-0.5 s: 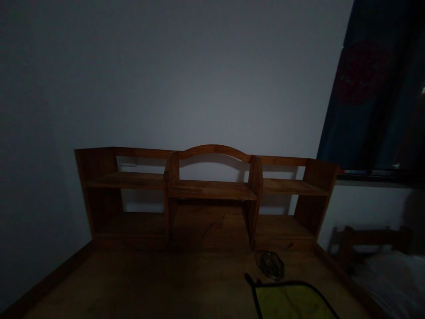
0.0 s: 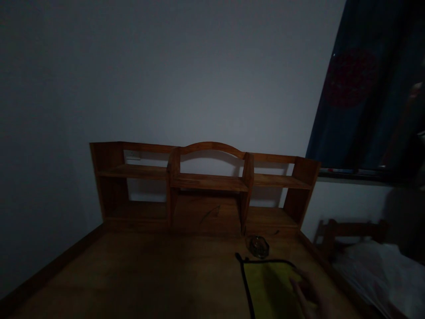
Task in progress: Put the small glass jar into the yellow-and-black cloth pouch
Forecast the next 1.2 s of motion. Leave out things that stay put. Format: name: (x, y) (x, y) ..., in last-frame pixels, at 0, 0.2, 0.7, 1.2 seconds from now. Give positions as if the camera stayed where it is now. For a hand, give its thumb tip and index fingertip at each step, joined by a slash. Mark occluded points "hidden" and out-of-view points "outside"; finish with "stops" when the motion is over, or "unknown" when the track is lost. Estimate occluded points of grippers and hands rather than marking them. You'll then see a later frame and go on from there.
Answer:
small round glass jar: (258, 246) (258, 246) (257, 246) (170, 242)
yellow cloth with black trim: (274, 290) (277, 303) (209, 305) outside
right hand: (289, 274)/(287, 269) (274, 243)/(277, 239) (259, 240)/(262, 244) (173, 235)/(178, 233)

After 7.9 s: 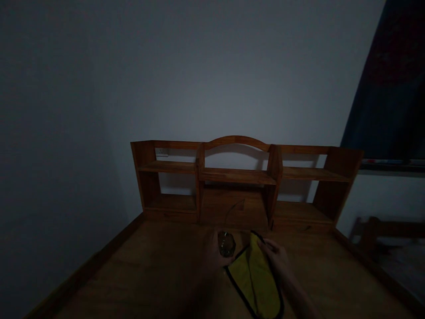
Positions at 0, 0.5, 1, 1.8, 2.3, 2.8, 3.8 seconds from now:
small round glass jar: (226, 244) (231, 251) (232, 255) stops
yellow cloth with black trim: (256, 278) (249, 267) (245, 273) (249, 294) (247, 297) (247, 296) (243, 298)
left hand: (233, 258)/(224, 231) (233, 259)/(227, 235) (229, 260)/(232, 240) (235, 260)/(233, 241) (233, 259)/(233, 240) (232, 260)/(237, 240) (229, 260)/(236, 248)
right hand: (261, 242)/(257, 242) (253, 255)/(253, 252) (250, 276)/(232, 254) (245, 271)/(238, 263) (244, 275)/(233, 261) (243, 275)/(235, 262) (244, 276)/(231, 255)

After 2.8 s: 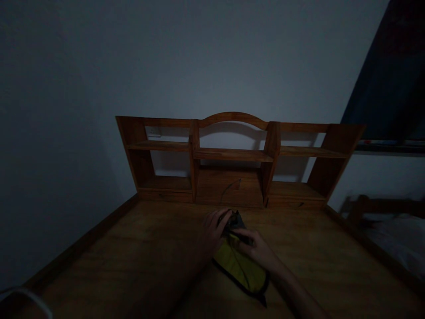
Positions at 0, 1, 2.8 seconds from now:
small round glass jar: (230, 225) (229, 225) (220, 218)
yellow cloth with black trim: (240, 260) (236, 261) (239, 249)
left hand: (227, 230)/(231, 213) (224, 230)/(230, 219) (221, 216)/(219, 208)
right hand: (237, 242)/(230, 232) (238, 243)/(225, 225) (254, 222)/(252, 213)

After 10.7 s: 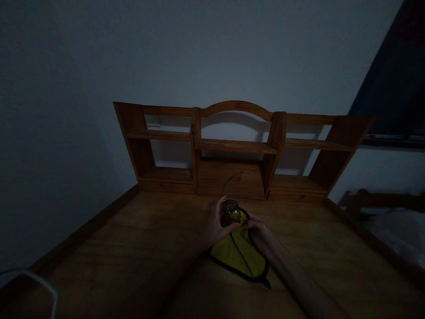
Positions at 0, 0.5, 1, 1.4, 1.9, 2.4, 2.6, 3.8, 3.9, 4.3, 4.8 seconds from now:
small round glass jar: (230, 214) (229, 213) (227, 209) (226, 209) (229, 214) (227, 211) stops
yellow cloth with black trim: (240, 248) (239, 246) (235, 238) (234, 238) (236, 246) stops
left hand: (238, 224)/(227, 198) (233, 224)/(230, 200) (232, 218)/(227, 198) (230, 215)/(229, 197) (228, 219)/(231, 201) (228, 216)/(225, 198) (226, 214)/(226, 200) (231, 216)/(218, 196) (232, 218)/(218, 196) (235, 223)/(220, 198) (232, 218)/(221, 196)
right hand: (246, 229)/(238, 213) (242, 230)/(234, 215) (238, 229)/(229, 216) (237, 233)/(228, 216) (235, 237)/(228, 218) (240, 232)/(227, 217) (240, 232)/(228, 215) (247, 222)/(238, 210) stops

